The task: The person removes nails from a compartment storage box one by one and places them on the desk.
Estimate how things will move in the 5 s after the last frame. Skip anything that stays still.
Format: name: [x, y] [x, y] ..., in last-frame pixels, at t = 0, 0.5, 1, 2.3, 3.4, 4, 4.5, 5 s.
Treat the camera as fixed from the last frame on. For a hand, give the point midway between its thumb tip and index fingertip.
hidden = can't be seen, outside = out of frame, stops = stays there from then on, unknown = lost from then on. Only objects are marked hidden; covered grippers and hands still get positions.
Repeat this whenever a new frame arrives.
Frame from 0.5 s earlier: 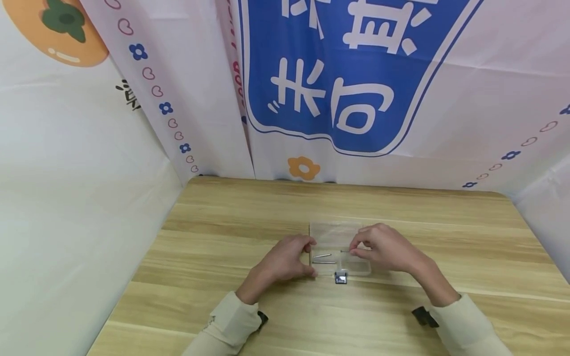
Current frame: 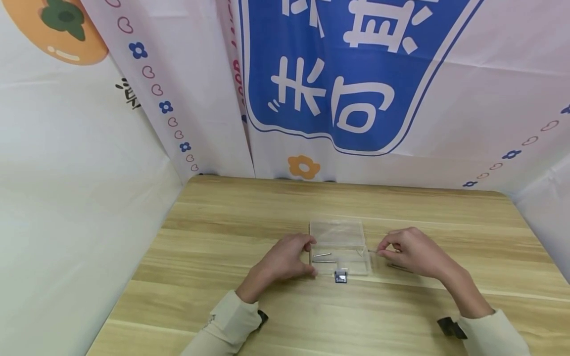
thin metal nail: [378, 252] [399, 255] [401, 260] hidden hidden hidden hidden hidden
right hand: [370, 253] [385, 257] [391, 262] [360, 251] [319, 265] [318, 267] [313, 266] [312, 267]

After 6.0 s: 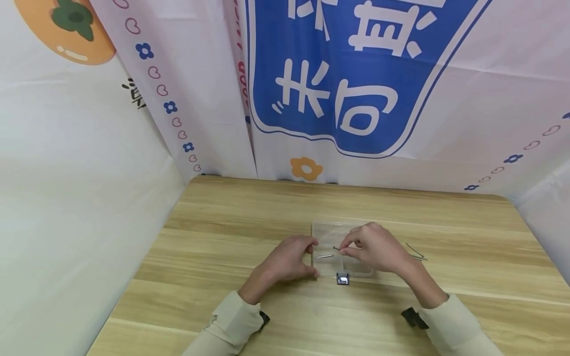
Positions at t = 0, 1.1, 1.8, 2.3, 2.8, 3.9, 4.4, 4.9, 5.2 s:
thin metal nail: [341, 250] [402, 270] [402, 272] [402, 278] stops
right hand: [333, 253] [394, 272] [390, 273] [385, 266] [381, 256] [324, 250] [318, 254] stops

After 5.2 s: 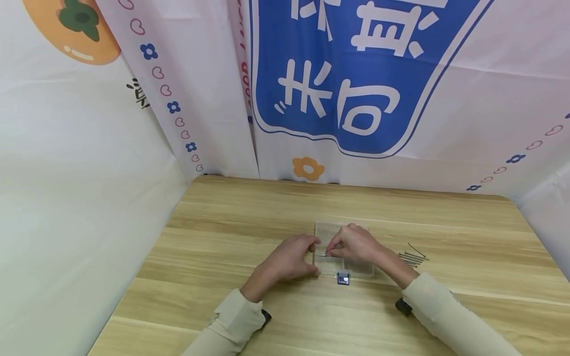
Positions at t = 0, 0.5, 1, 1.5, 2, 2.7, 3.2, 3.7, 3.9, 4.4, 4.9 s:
thin metal nail: [330, 256] [331, 256] [331, 256] [344, 244] [373, 243] [411, 254] [413, 262] [412, 263] [411, 264] hidden hidden
right hand: [320, 255] [319, 256] [319, 255] [333, 244] [362, 245] [397, 258] [403, 267] [402, 268] [401, 267] [375, 252] [350, 244]

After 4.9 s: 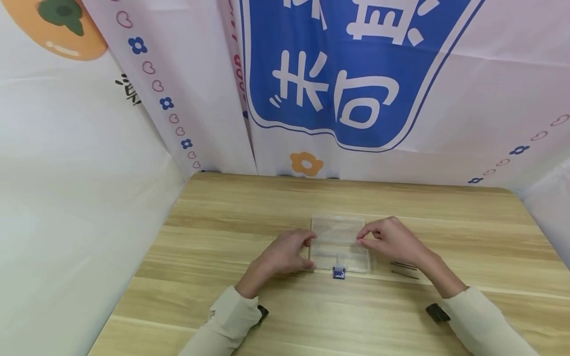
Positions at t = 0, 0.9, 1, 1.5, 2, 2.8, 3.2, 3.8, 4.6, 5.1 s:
thin metal nail: hidden hidden hidden hidden [331, 253] [330, 252] [334, 248] [363, 242] [409, 254] [413, 263]
right hand: [349, 241] [326, 249] [325, 250] [323, 251] [320, 251] [320, 252] [324, 250] [356, 243] [395, 258] [403, 265]

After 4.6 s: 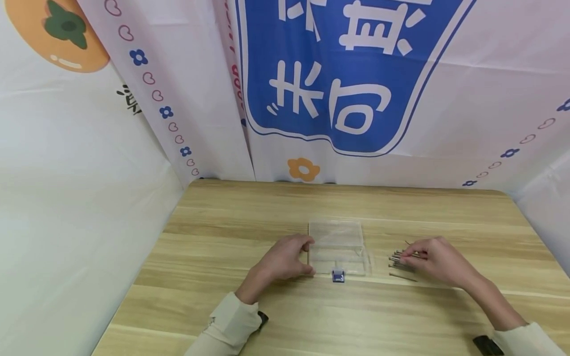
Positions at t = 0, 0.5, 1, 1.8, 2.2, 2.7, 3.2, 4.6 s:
right hand: [392, 260] [399, 267] [398, 267] [365, 246] [346, 245] [336, 252] [335, 255] [333, 255]

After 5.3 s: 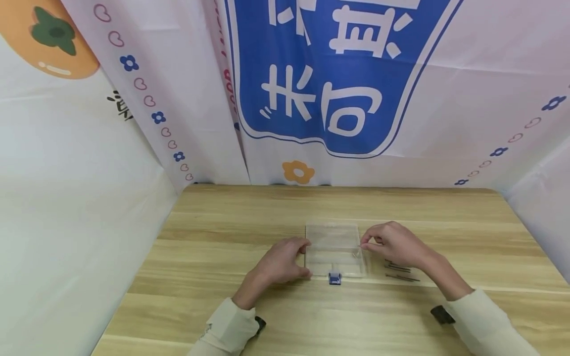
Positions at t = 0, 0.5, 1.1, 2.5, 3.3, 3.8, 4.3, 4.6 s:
thin metal nail: [362, 245] [393, 253] [401, 265] hidden hidden hidden hidden hidden
right hand: [354, 247] [380, 256] [389, 266] [345, 254] [342, 256] stops

